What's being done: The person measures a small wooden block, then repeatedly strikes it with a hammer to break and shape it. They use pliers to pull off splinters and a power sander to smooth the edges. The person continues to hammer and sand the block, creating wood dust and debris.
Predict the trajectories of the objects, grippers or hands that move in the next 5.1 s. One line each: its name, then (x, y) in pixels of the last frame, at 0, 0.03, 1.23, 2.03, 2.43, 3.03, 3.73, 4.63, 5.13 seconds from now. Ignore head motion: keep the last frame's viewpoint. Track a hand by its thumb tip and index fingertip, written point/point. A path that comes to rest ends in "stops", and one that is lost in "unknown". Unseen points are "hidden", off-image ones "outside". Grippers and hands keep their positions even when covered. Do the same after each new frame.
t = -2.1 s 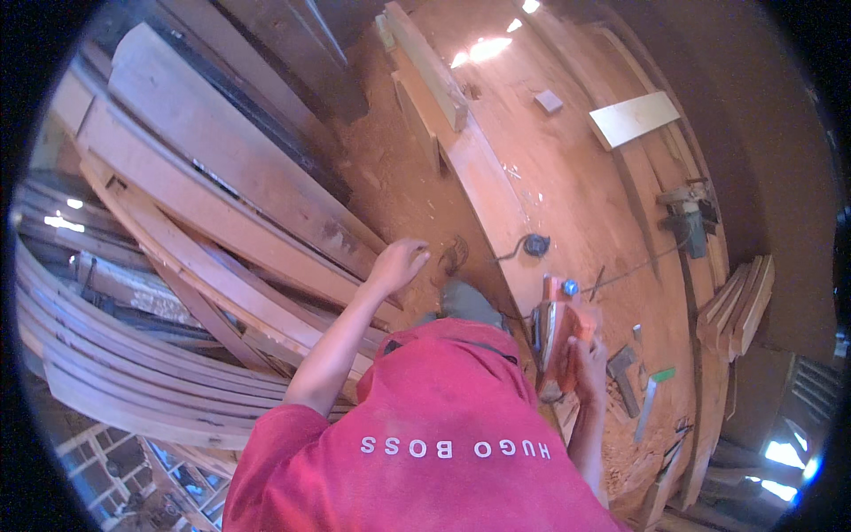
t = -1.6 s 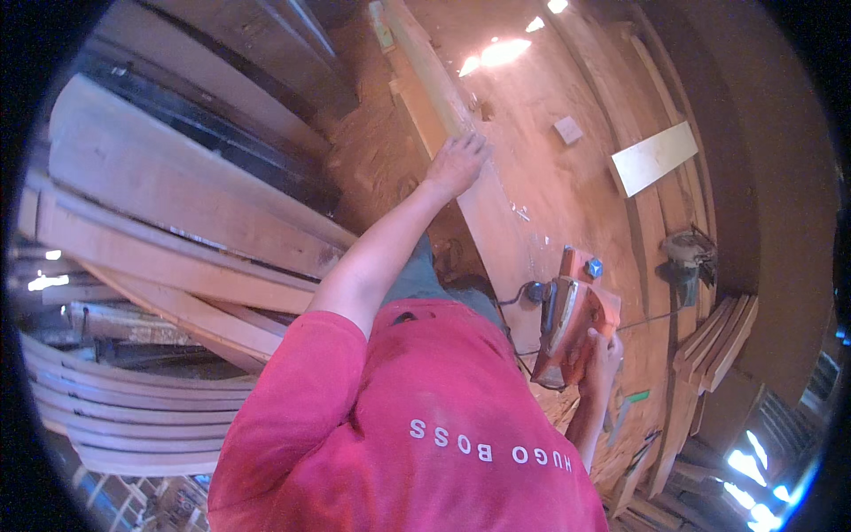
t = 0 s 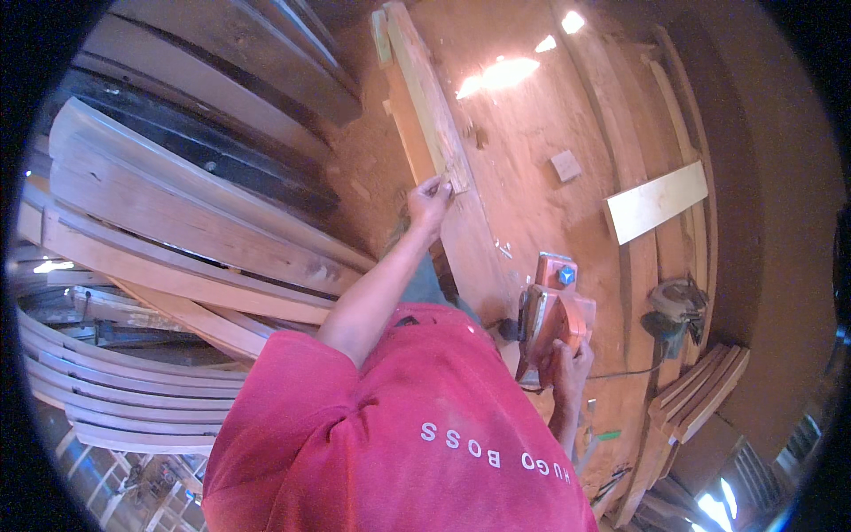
orange electric hand planer: (555, 319) (554, 318) (460, 171) (445, 150) (450, 153) (451, 157) (435, 112) (427, 80) (411, 39)
long narrow wooden plank: (429, 96) (428, 96) (430, 105) (425, 104) (430, 108) (428, 106) (419, 80) (415, 90) (429, 126)
left hand: (449, 185)/(444, 177) (444, 185)/(442, 177) (453, 197)/(442, 170) (450, 188)/(446, 172) (452, 196)/(451, 183) (450, 193)/(448, 174) (453, 201)/(442, 179) (461, 214)/(435, 172) (471, 194)/(435, 172)
right hand: (560, 341)/(560, 342) (560, 340)/(560, 341) (473, 192)/(468, 203) (455, 168)/(456, 175) (457, 170)/(459, 179) (463, 176)/(461, 194) (441, 132)/(444, 141) (446, 73)/(442, 98) (425, 22)/(425, 39)

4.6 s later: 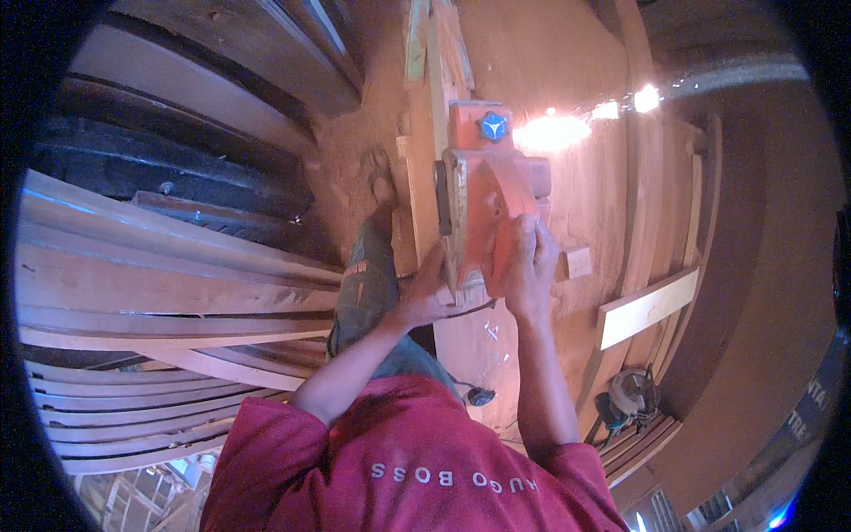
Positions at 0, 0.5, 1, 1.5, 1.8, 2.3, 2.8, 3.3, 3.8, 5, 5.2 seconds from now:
orange electric hand planer: (489, 197) (476, 97) (487, 123) (461, 2) (486, 163) (465, 41) (458, 3) (477, 115) (488, 160) (463, 49) (481, 183)
long narrow wooden plank: (440, 133) (451, 197) (446, 161) (455, 155) (447, 116) (451, 159) (459, 146) (450, 143) (453, 136) (452, 149) (455, 127)
left hand: (461, 304)/(442, 246) (481, 295)/(442, 248) (458, 299)/(431, 268) (467, 298)/(436, 266) (470, 301)/(443, 267) (467, 296)/(438, 265) (470, 297)/(444, 273) (473, 299)/(450, 262) stops
right hand: (524, 212)/(499, 226) (511, 86)/(491, 98) (516, 125)/(496, 123) outside/(486, 8) (509, 174)/(503, 167) (494, 26)/(488, 42) outside (516, 117)/(505, 140) (528, 170)/(514, 182) (502, 31)/(492, 47) (518, 201)/(499, 208)

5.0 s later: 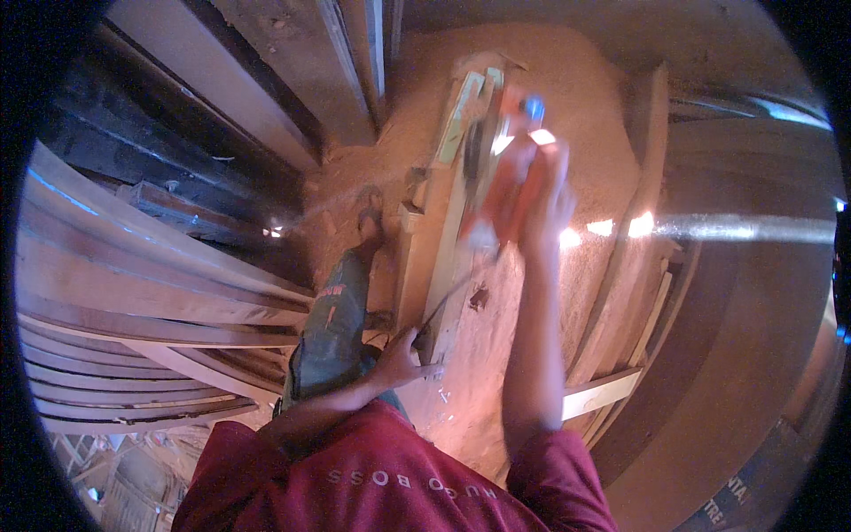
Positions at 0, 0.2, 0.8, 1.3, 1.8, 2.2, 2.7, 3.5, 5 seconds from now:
orange electric hand planer: (508, 166) (480, 297) (493, 266) (525, 115) (509, 160) (489, 277) (523, 139) (506, 227) (482, 292)
long narrow wooden plank: (456, 233) (465, 212) (457, 222) (465, 230) (453, 241) (462, 206) (457, 239) (456, 234) (465, 205)
right hand: (551, 169)/(533, 170) (508, 327)/(488, 319) (514, 293)/(500, 280) (550, 108)/(535, 118) (538, 162)/(526, 163) (517, 300)/(493, 300) (555, 142)/(533, 157) (524, 234)/(507, 234) (513, 324)/(492, 320)

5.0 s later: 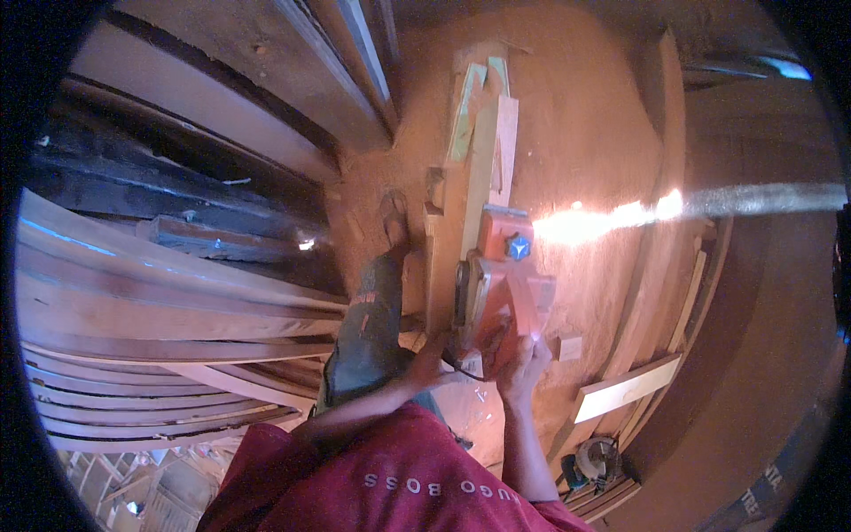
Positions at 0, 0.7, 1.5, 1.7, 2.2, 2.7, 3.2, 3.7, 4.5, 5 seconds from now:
orange electric hand planer: (504, 290) (502, 284) (515, 224) (528, 105) (516, 256) (568, 227) (544, 483) (549, 503) (522, 490) (510, 469)
long narrow wooden plank: (484, 199) (485, 190) (473, 230) (483, 236) (473, 205) (474, 236) (471, 243) (494, 329) (482, 269) (482, 269)
left hand: (469, 376)/(460, 336) (467, 380)/(458, 338) (467, 381)/(455, 339) (464, 380)/(452, 339) (465, 380)/(456, 340) (448, 377)/(447, 344) (497, 209)/(467, 171) (503, 354)/(514, 352) (430, 274)/(436, 245) (341, 331)/(336, 326)
right hand: (538, 321)/(517, 318) (520, 314)/(505, 309) (541, 232)/(523, 228) (564, 99)/(541, 107) (538, 283)/(514, 291) (601, 238)/(593, 220) (554, 501)/(543, 497) (550, 529)/(543, 518) (518, 519)/(520, 509) (504, 500)/(502, 488)

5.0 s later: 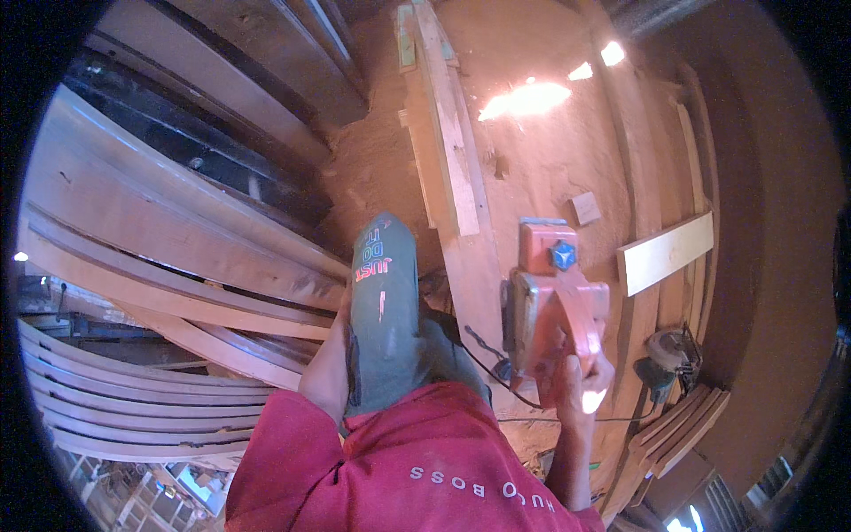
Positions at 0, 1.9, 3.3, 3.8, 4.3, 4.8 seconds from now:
orange electric hand planer: (557, 309) (456, 121) (487, 280) (452, 106) (482, 261) (470, 119)
long narrow wooden plank: (447, 120) (432, 51) (443, 120) (430, 44) (444, 121) (433, 51)
left hand: (357, 284)/(352, 284) (459, 245)/(448, 199) (457, 240)/(445, 194) (453, 251)/(447, 209) (455, 239)/(446, 201) (455, 249)/(444, 203)
right hand: (566, 354)/(561, 353) (471, 119)/(467, 128) (494, 327)/(484, 326) (458, 102)/(458, 111) (491, 305)/(485, 303) (473, 128)/(468, 131)

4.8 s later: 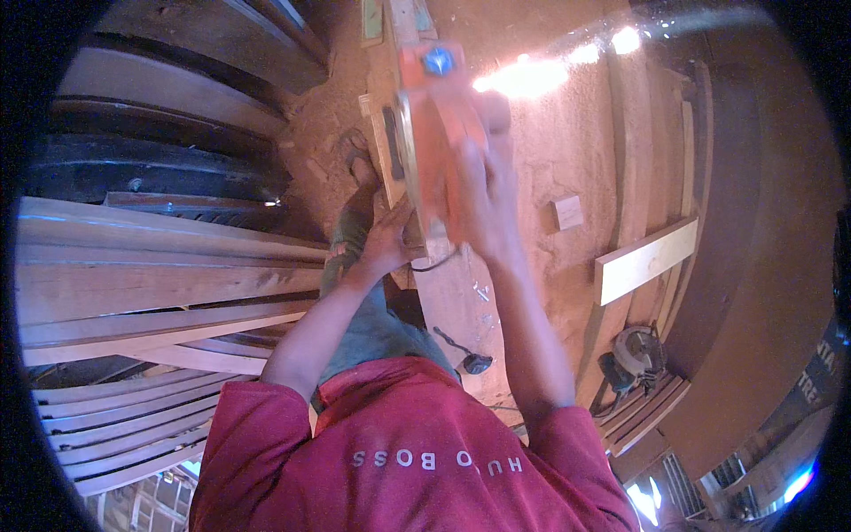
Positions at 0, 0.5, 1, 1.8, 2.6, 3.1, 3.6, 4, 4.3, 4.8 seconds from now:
orange electric hand planer: (448, 140) (457, 300) (432, 126) (447, 215) (430, 111) outside (440, 174) (451, 287) (438, 182) (398, 1)
long narrow wooden plank: (404, 27) (413, 123) (404, 42) (409, 101) (400, 33) (421, 123) (406, 66) (414, 117) (411, 79) (422, 143)
right hand: (452, 159)/(444, 150) (462, 358)/(456, 344) (443, 127)/(438, 142) (457, 256)/(453, 233) (438, 114)/(432, 124) outside (445, 198)/(443, 199) (452, 342)/(450, 331) (438, 210)/(436, 197) outside

